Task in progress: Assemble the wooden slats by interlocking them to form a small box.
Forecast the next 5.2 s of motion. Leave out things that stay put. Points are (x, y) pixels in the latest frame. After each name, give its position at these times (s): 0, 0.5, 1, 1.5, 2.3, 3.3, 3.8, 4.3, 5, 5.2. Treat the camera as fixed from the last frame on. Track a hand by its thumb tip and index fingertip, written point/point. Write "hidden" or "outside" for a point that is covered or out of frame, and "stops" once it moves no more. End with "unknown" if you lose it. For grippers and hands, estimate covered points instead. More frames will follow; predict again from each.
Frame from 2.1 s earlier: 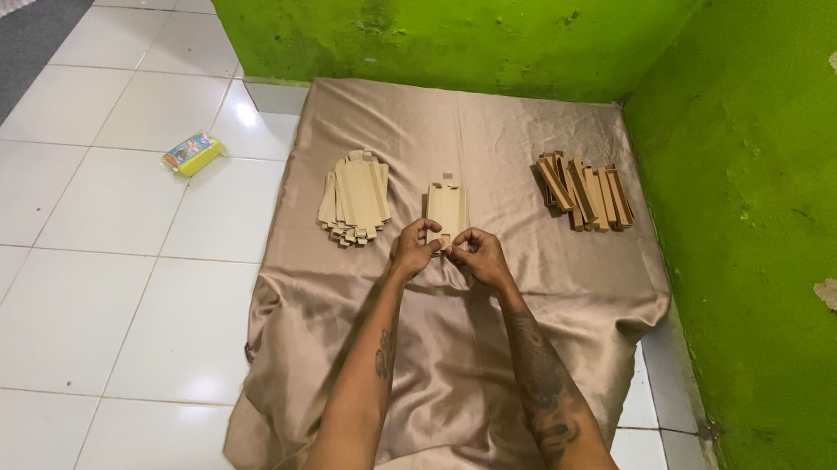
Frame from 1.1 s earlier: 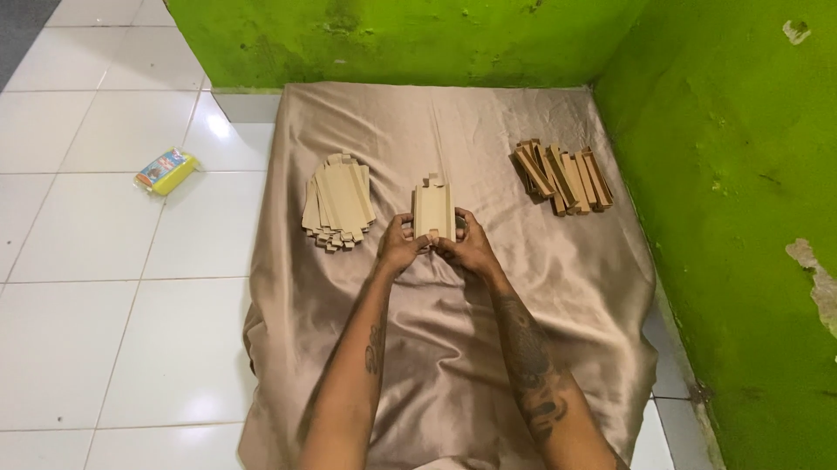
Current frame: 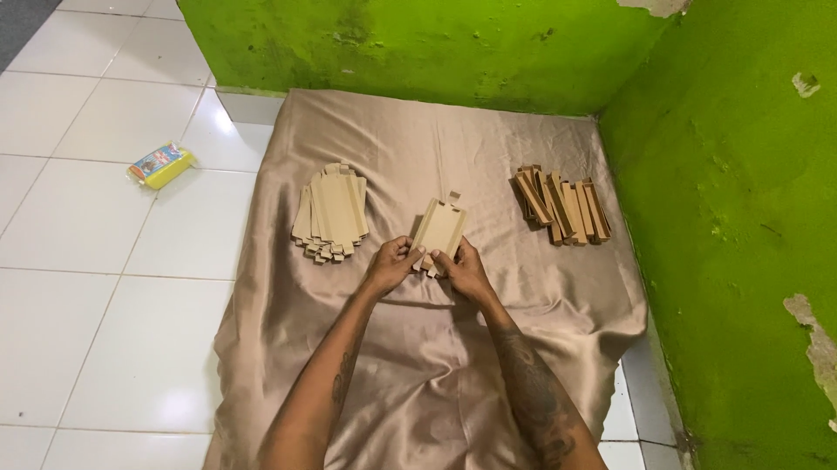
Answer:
tan cardboard box blank: (439, 232) (446, 246) (444, 279) (434, 291) (442, 305) (440, 248) (436, 246) stops
left hand: (426, 249)/(422, 247) (437, 272)/(436, 237) (431, 254)/(438, 239) (427, 251)/(434, 246) (435, 273)/(432, 253) (410, 243)/(398, 229) (419, 257)/(402, 234) (405, 238)/(399, 236) (408, 235)/(406, 237) (400, 230)/(404, 229)
right hand: (433, 250)/(439, 239) (456, 230)/(464, 211) (445, 244)/(442, 235) (444, 256)/(438, 247) (440, 259)/(435, 253) (464, 255)/(471, 237) (468, 244)/(478, 253) (470, 244)/(478, 244) (469, 246)/(484, 238) (468, 244)/(482, 229)

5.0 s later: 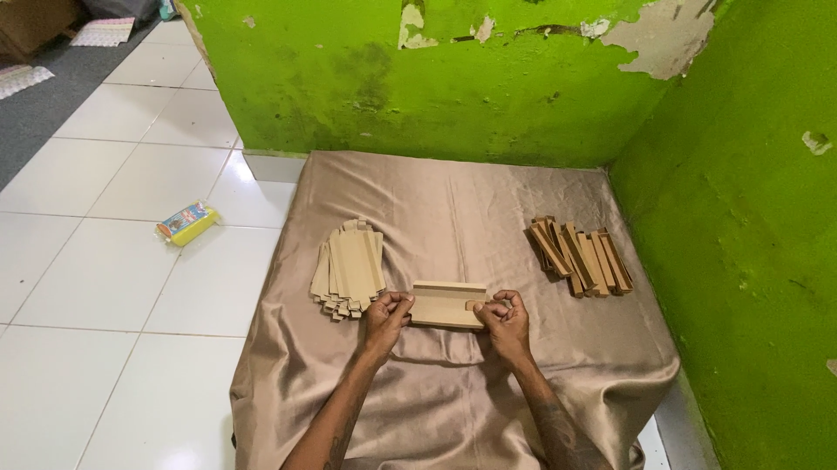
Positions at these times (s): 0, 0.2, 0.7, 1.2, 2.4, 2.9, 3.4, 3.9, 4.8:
tan cardboard box blank: (447, 304) (447, 301) (442, 308) (442, 303) (443, 303) (442, 305) (444, 314) (439, 316) (436, 317)
left hand: (414, 296)/(412, 297) (406, 291)/(410, 290) (420, 303)/(402, 291) (429, 314)/(404, 289) (405, 292)/(406, 289) (408, 294)/(411, 290) (417, 308)/(418, 302) (414, 300)/(408, 293) (392, 297)/(395, 293)
right hand: (477, 306)/(492, 297) (476, 304)/(490, 288) (466, 309)/(486, 287) (471, 301)/(471, 304) (482, 297)/(482, 297) (484, 298)/(485, 299) (481, 302)/(483, 304) (480, 308)/(478, 300) (470, 313)/(478, 312)

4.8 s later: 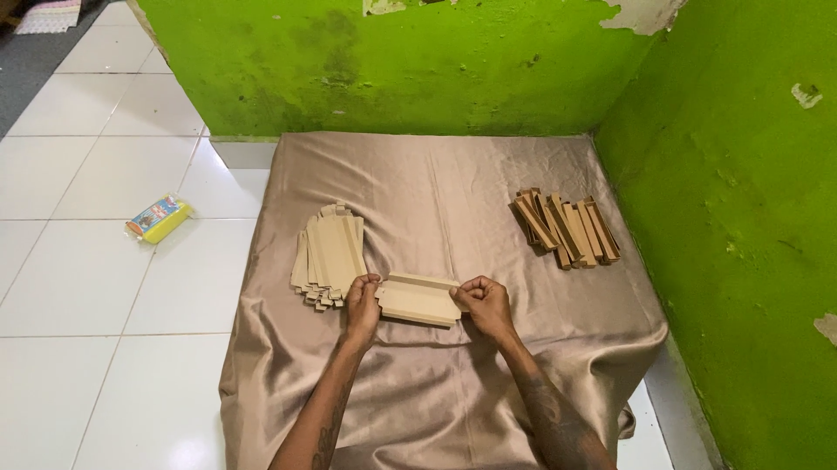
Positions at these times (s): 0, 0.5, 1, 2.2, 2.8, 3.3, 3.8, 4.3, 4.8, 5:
tan cardboard box blank: (418, 299) (426, 285) (430, 288) (421, 290) (421, 287) (419, 288) (422, 292) (425, 292) (421, 276) (421, 279)
left hand: (373, 282)/(376, 278) (386, 281)/(382, 276) (395, 289)/(388, 280) (391, 285)/(385, 275) (395, 281)/(388, 276) (392, 280)/(383, 276) (394, 285)/(386, 281) (393, 279)/(390, 276) (378, 284)/(385, 268) (379, 285)/(383, 269)
right hand: (453, 293)/(461, 291) (460, 281)/(467, 281) (464, 277)/(470, 275) (463, 289)/(460, 283) (462, 284)/(459, 276) (457, 281)/(453, 281) (459, 282)/(458, 286) (453, 282)/(459, 288) (463, 284)/(450, 274) (456, 286)/(449, 272)

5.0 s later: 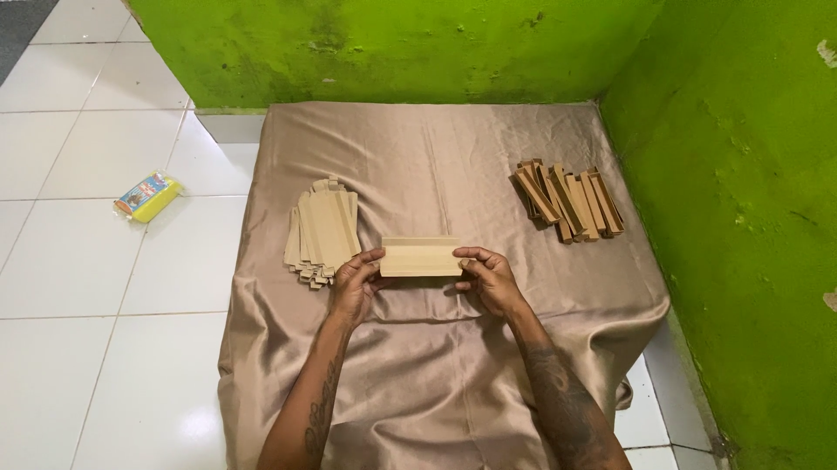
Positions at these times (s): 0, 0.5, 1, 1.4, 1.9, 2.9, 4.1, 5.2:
tan cardboard box blank: (421, 257) (422, 263) (419, 254) (419, 253) (422, 262) (419, 273) (420, 270) (414, 278)
left hand: (378, 264)/(382, 248) (387, 269)/(383, 250) (385, 275)/(386, 250) (387, 266)/(385, 257) (389, 269)/(383, 252) (401, 278)/(394, 264) (395, 266)/(391, 259) (400, 269)/(396, 259)
right hand: (457, 264)/(450, 250) (454, 271)/(456, 251) (458, 278)/(454, 257) (450, 268)/(451, 266) (443, 271)/(458, 228) (437, 284)/(438, 272) (444, 274)/(448, 254) (436, 286)/(436, 279)

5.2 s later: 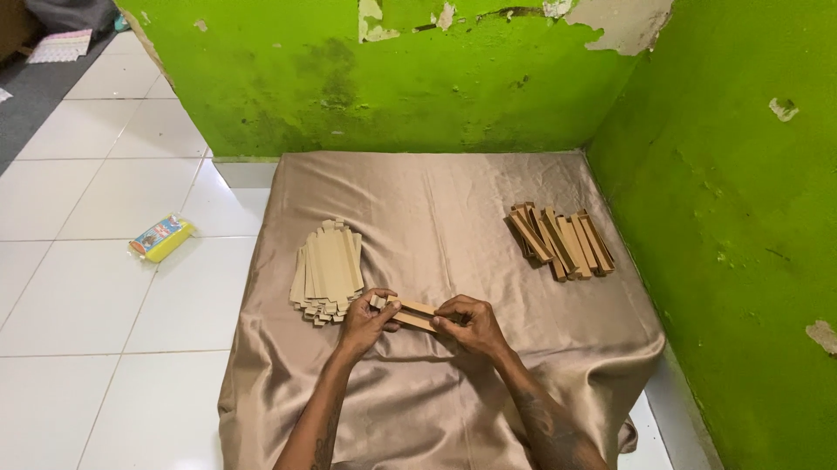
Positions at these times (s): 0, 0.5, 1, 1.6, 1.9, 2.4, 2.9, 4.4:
tan cardboard box blank: (413, 315) (418, 318) (422, 324) (425, 316) (422, 304) (423, 308) (416, 312) (417, 336)
left hand: (400, 306)/(396, 296) (401, 308)/(394, 301) (409, 322)/(409, 312) (396, 313)/(392, 304) (386, 299)/(387, 287) (397, 310)/(396, 288) (395, 305)/(395, 292) (408, 331)/(406, 335)
right hand: (435, 322)/(435, 316) (441, 311)/(437, 306) (440, 316)/(442, 314) (448, 310)/(455, 302) (455, 299)/(454, 289) (455, 298)/(451, 292) (443, 307)/(445, 303) (428, 334)/(430, 332)

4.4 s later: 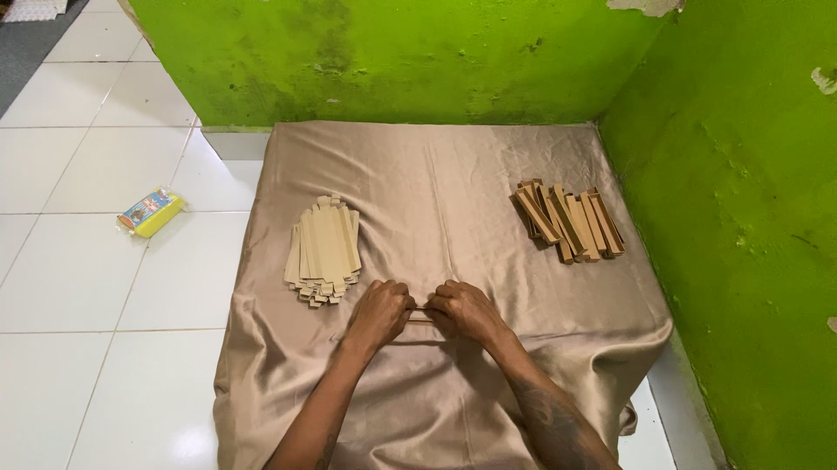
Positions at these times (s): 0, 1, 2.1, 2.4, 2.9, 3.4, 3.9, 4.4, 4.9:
tan cardboard box blank: (418, 315) (423, 307) (422, 303) (422, 301) (422, 299) stops
right hand: (430, 314)/(432, 311) (435, 308)/(440, 307) (435, 313)/(437, 308) (436, 312)/(437, 309) (440, 315)/(441, 312) (444, 310)/(440, 303) (443, 309)/(442, 308) (450, 310)/(447, 305) (453, 311)/(453, 307)

